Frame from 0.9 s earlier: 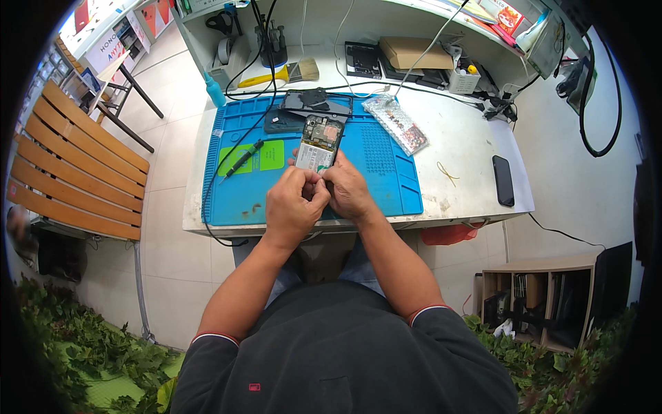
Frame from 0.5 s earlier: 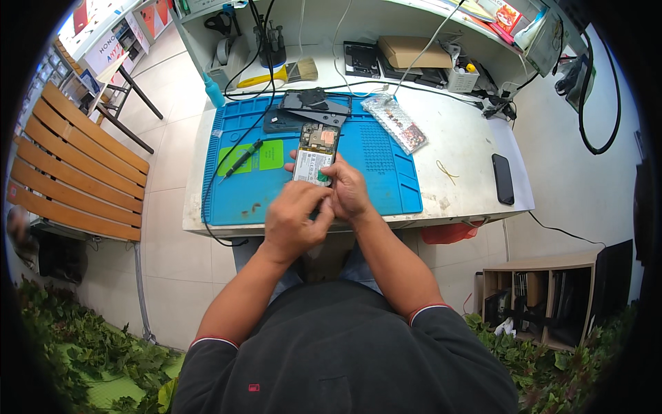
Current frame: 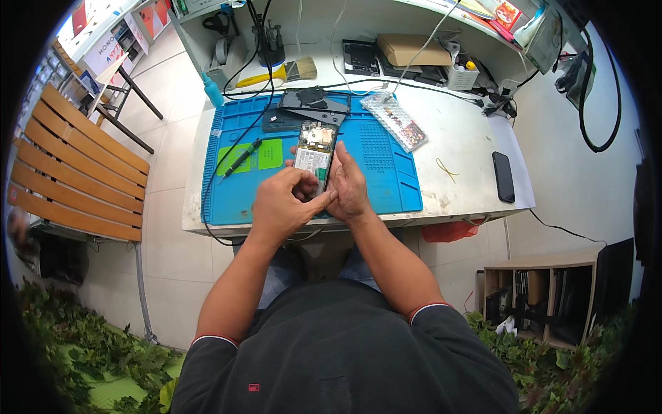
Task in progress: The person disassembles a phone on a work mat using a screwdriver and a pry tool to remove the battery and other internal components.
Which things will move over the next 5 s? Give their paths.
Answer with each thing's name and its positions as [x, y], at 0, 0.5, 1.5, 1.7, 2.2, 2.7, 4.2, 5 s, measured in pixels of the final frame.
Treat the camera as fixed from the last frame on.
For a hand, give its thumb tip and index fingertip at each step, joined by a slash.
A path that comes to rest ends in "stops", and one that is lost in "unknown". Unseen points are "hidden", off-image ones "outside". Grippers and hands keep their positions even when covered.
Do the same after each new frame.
opened smartphone chassis: [313, 161] [317, 160] [317, 152] [317, 153] [314, 153] [322, 150] [324, 158] [321, 163]
silver phone battery: [311, 167] [315, 166] [316, 156] [315, 157] [311, 158] [319, 159] [288, 161] [285, 177]
left hand: [319, 189]/[310, 183] [329, 191]/[319, 187] [326, 182]/[323, 166] [324, 183]/[318, 164] [311, 175]/[312, 163] [323, 198]/[329, 170] [282, 162]/[272, 156] [280, 169]/[286, 160]
right hand: [338, 145]/[299, 143] [341, 144]/[305, 140] [354, 136]/[302, 138] [356, 138]/[306, 134] [329, 135]/[305, 132] [324, 152]/[309, 134] [338, 146]/[311, 142] [320, 165]/[323, 141]

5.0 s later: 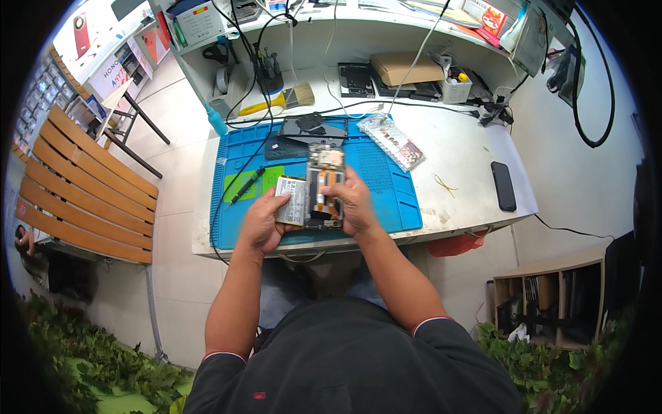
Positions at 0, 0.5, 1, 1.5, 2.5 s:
opened smartphone chassis: [325, 186] [328, 187] [322, 189] [322, 192] [337, 172]
silver phone battery: [291, 201] [241, 142] stops
left hand: [286, 193]/[292, 184] [244, 134]/[232, 131] [310, 176]/[321, 146] [313, 178]/[322, 155] [309, 225]/[320, 195]
right hand: [325, 188]/[326, 165] [337, 187]/[335, 164] [324, 189]/[323, 165] [321, 193]/[321, 165] [353, 160]/[335, 150]

